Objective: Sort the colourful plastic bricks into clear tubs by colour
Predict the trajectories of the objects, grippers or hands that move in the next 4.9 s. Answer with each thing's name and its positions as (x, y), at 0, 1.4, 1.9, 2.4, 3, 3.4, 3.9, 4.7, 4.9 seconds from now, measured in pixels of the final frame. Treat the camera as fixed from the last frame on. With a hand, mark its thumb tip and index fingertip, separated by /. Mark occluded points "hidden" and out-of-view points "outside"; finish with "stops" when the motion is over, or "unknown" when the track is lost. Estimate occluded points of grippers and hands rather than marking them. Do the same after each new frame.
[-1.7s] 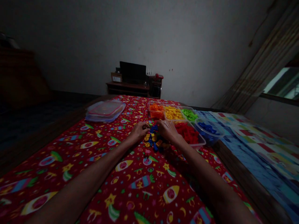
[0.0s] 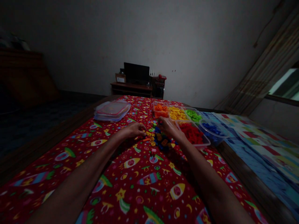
left hand: (146, 135)/(146, 133) (147, 126)/(147, 128) (153, 135)/(155, 135) (148, 131)/(151, 132) (149, 132)/(152, 132) (153, 131)/(154, 131) (147, 133)/(151, 129) (151, 128)/(155, 128) (148, 130)/(152, 128)
right hand: (159, 125)/(157, 124) (184, 113)/(181, 114) (159, 129)/(156, 128) (157, 127)/(156, 126) (196, 114)/(192, 115) (185, 112)/(182, 113) (159, 126)/(159, 124) (156, 126)/(152, 125) (156, 124)/(153, 123)

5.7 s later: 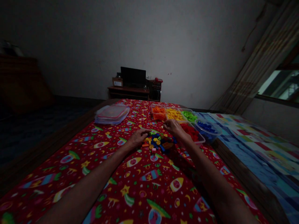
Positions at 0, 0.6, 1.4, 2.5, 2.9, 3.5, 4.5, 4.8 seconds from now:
left hand: (147, 134)/(151, 132) (147, 135)/(151, 133) (147, 135)/(151, 133) (144, 141)/(145, 139) (138, 133)/(138, 135) (138, 135)/(139, 136) (140, 133)/(138, 136) (140, 133)/(139, 135)
right hand: (165, 126)/(164, 130) (165, 139)/(166, 140) (194, 122)/(192, 124) (157, 143)/(156, 142) (155, 137)/(153, 132) (148, 135)/(148, 135) unknown

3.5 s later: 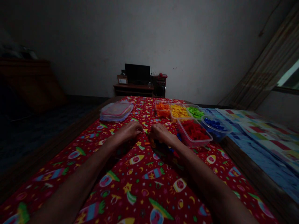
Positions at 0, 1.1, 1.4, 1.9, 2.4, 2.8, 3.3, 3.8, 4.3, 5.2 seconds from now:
small green brick: (146, 131) (146, 131) (146, 131) (148, 132) (171, 121) (189, 112) hidden hidden hidden hidden
left hand: (141, 132)/(143, 133) (143, 131)/(142, 133) (144, 131)/(143, 133) (144, 131)/(143, 134) (145, 133)/(146, 132) (147, 133)/(148, 132) (153, 127)/(153, 120) (151, 134)/(149, 133) (151, 139)/(150, 142) (143, 132)/(142, 129)

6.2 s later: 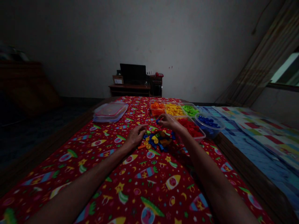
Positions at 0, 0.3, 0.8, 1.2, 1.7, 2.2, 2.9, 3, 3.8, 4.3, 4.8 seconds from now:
long orange brick: (142, 147) (142, 147) (142, 147) (142, 147) (142, 147) (142, 147) (142, 147) (142, 147) (143, 146) (151, 119) (156, 100)
small orange brick: hidden hidden hidden hidden hidden (144, 129) (156, 103) hidden hidden hidden hidden
left hand: (145, 131)/(148, 126) (143, 131)/(147, 125) (142, 130)/(146, 126) (138, 138)/(139, 134) (140, 134)/(142, 128) (147, 130)/(149, 128) (156, 104)/(155, 107) (157, 101)/(156, 102) (142, 147)/(142, 145) (143, 129)/(143, 129) (155, 101)/(156, 99)
right hand: (160, 122)/(157, 121) (158, 122)/(156, 120) (154, 124)/(153, 127) (155, 132)/(153, 132) (147, 129)/(151, 132) (146, 130)/(150, 132) (157, 130)/(156, 130) (157, 130)/(156, 130) (158, 129)/(157, 130) (157, 126)/(158, 130) (159, 124)/(159, 129)

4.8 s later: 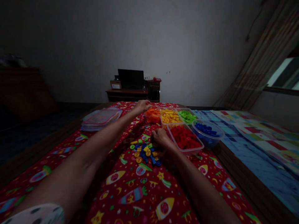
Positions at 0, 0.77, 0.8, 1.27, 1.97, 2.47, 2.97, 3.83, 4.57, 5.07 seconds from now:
handful of blue bricks: hidden hidden hidden hidden hidden hidden hidden hidden (148, 134) (173, 123)
left hand: (150, 107)/(151, 105) (137, 144)/(140, 141) (137, 143)/(140, 140) (169, 171)/(176, 165) (168, 148)/(170, 145) (138, 132)/(140, 132) (135, 144)/(137, 146) (140, 142)/(143, 142) (141, 136)/(143, 128) (142, 135)/(148, 123)
right hand: (153, 132)/(153, 138) (159, 133)/(157, 137) (160, 132)/(158, 137) (164, 128)/(161, 130) (163, 127)/(160, 129) (156, 139)/(155, 137) (153, 139)/(153, 135) (151, 135)/(150, 137) (149, 132)/(145, 133) unknown

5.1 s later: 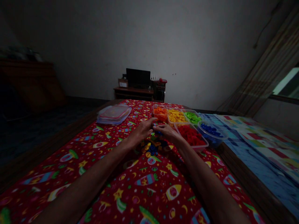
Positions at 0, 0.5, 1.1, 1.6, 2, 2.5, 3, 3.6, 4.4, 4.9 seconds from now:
handful of blue bricks: (181, 122) (205, 114) hidden hidden hidden hidden hidden hidden hidden hidden
handful of blue bricks: hidden hidden hidden hidden hidden (164, 143) (162, 144) (164, 138) (160, 135) (210, 127)
left hand: (152, 130)/(158, 120) (152, 127)/(156, 123) (150, 130)/(152, 129) (146, 143)/(150, 143) (147, 145)/(151, 143) (146, 143)/(149, 141) (152, 148)/(154, 147) (148, 143)/(153, 138) (151, 133)/(151, 135) (148, 142)/(149, 140)

